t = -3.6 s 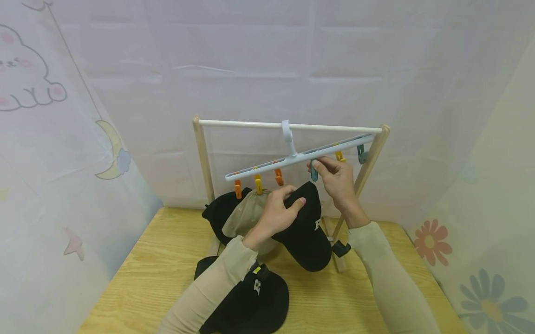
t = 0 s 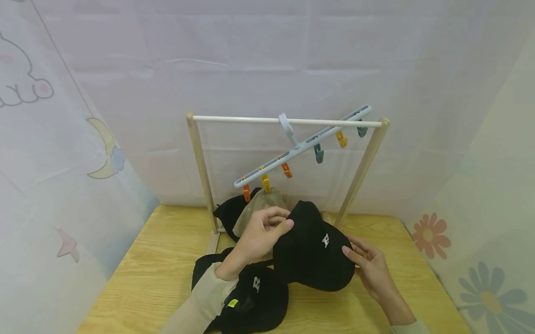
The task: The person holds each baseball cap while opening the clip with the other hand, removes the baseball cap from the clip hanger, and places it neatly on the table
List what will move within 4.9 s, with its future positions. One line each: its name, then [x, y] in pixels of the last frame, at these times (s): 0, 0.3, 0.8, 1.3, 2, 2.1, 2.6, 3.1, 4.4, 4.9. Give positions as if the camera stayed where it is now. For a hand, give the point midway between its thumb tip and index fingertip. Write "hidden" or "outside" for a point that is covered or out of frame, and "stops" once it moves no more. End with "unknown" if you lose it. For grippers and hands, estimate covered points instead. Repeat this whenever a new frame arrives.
black baseball cap with white letter: [310, 247] [307, 253] [303, 261] [293, 264] [280, 274] [278, 276] [271, 282] [266, 286] stops
left hand: [297, 221] [293, 226] [284, 236] [272, 245] [255, 261] [253, 263] [248, 264] [244, 265] [244, 271] [244, 272]
right hand: [349, 244] [347, 247] [344, 253] [338, 257] [324, 265] [322, 266] [313, 271] [307, 274] [304, 276] [304, 280]

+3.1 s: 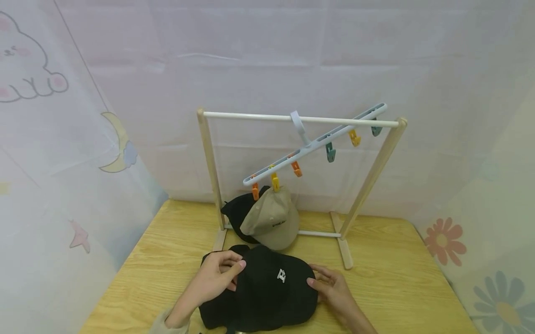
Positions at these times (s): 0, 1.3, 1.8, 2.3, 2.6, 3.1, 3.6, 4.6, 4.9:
left hand: [251, 264] [251, 269] [251, 271] [252, 270] [251, 266] [254, 247] [258, 231] [261, 213] unknown
right hand: [314, 275] [311, 277] [311, 281] [311, 281] [310, 276] [307, 261] [303, 234] [289, 188] unknown

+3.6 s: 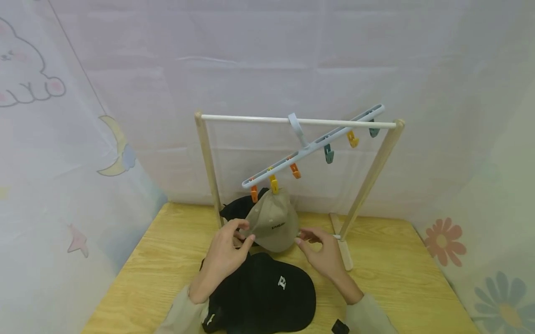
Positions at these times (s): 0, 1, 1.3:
left hand: [257, 233] [260, 215] unknown
right hand: [302, 236] [287, 190] unknown

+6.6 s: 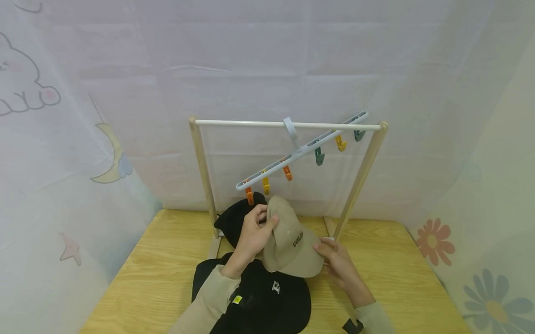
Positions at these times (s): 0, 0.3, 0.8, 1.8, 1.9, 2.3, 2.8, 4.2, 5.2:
beige baseball cap: [289, 238] [293, 242] [296, 251] [296, 272] [296, 274] [293, 283] [289, 291] stops
left hand: [283, 214] [285, 219] [281, 227] [278, 253] [278, 256] [271, 266] [267, 276] [265, 279] [246, 244]
right hand: [321, 243] [328, 243] [330, 247] [333, 261] [331, 263] [328, 270] [325, 277] [322, 277] [291, 231]

